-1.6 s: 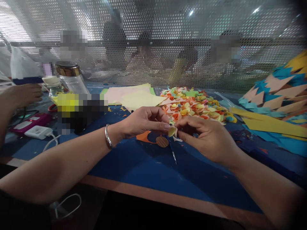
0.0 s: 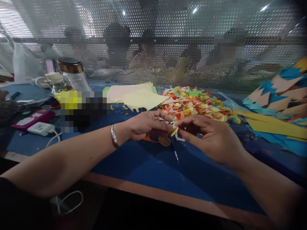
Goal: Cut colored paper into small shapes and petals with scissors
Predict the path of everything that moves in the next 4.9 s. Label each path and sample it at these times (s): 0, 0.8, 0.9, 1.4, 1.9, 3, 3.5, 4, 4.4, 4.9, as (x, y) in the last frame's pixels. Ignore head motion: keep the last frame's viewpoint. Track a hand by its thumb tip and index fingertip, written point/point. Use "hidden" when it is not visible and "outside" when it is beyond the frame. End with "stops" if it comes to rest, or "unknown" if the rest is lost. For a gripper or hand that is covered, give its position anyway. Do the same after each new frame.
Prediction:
small yellow and pink paper flower: (175, 130) (172, 136) (173, 134) (175, 129) (177, 127) (173, 134) (172, 134) (172, 135) (173, 134) (179, 125)
left hand: (174, 129)/(171, 121) (175, 135)/(170, 127) (176, 130)/(169, 126) (176, 126)/(169, 124) (180, 127)/(170, 121) (173, 132)/(167, 127) (174, 131)/(168, 127) (176, 130)/(167, 127) (175, 130)/(169, 128) (182, 132)/(175, 118)
right hand: (178, 131)/(175, 130) (176, 135)/(174, 137) (177, 134)/(175, 136) (179, 130)/(178, 132) (180, 128)/(178, 130) (178, 133)/(175, 136) (178, 132)/(175, 137) (178, 133)/(175, 137) (179, 132)/(176, 137) (183, 126)/(183, 129)

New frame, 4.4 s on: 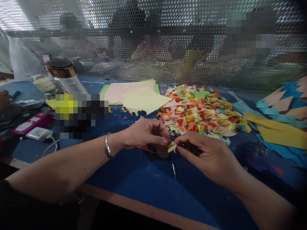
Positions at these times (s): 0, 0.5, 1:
small yellow and pink paper flower: (172, 147) (179, 138) (179, 140)
left hand: (174, 146)/(168, 140) (182, 149)/(176, 131) (181, 147)/(175, 132)
right hand: (179, 145)/(175, 149) (184, 139)/(184, 141) (182, 140)/(180, 142)

